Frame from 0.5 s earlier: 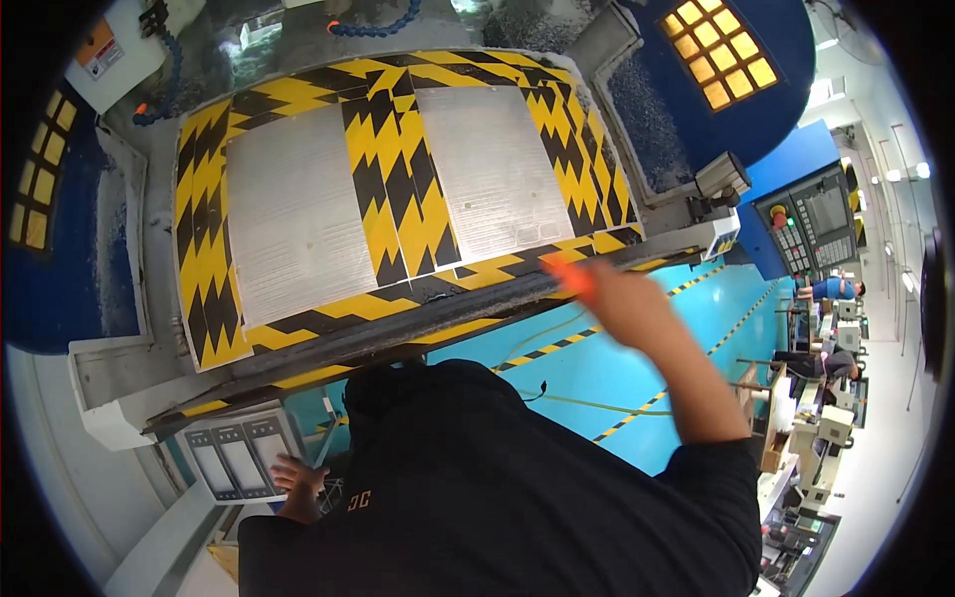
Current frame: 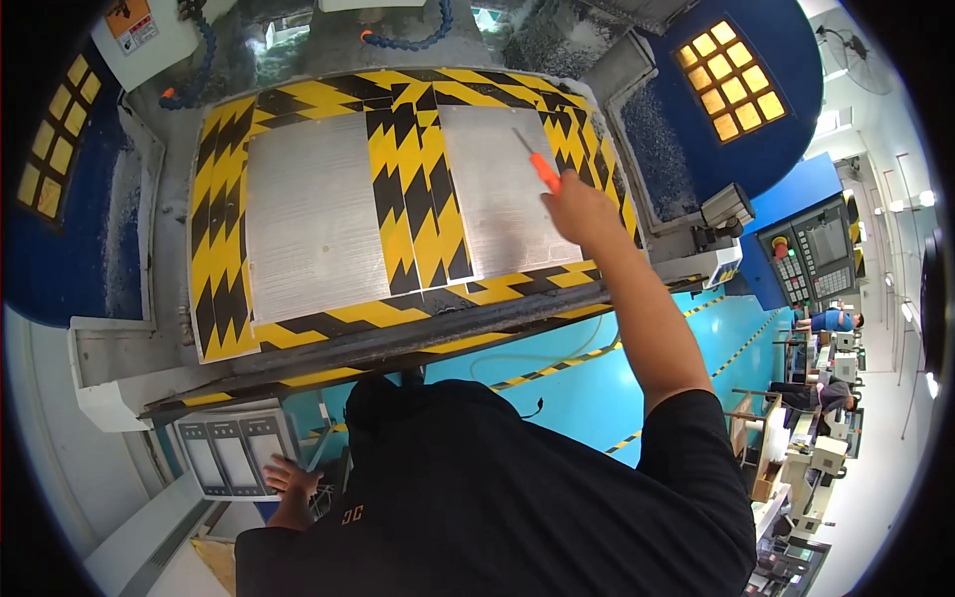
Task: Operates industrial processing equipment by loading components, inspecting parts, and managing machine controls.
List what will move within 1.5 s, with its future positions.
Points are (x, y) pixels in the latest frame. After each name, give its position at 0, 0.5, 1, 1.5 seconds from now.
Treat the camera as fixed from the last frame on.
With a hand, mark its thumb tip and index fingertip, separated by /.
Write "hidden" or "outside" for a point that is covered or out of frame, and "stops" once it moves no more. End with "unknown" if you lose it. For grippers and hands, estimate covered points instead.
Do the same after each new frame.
orange air blow gun with metal nozzle: (546, 173) (542, 310) (470, 247) (349, 201)
right hand: (549, 201)/(568, 193) (569, 325)/(587, 305) (490, 279)/(504, 250) (356, 261)/(372, 237)

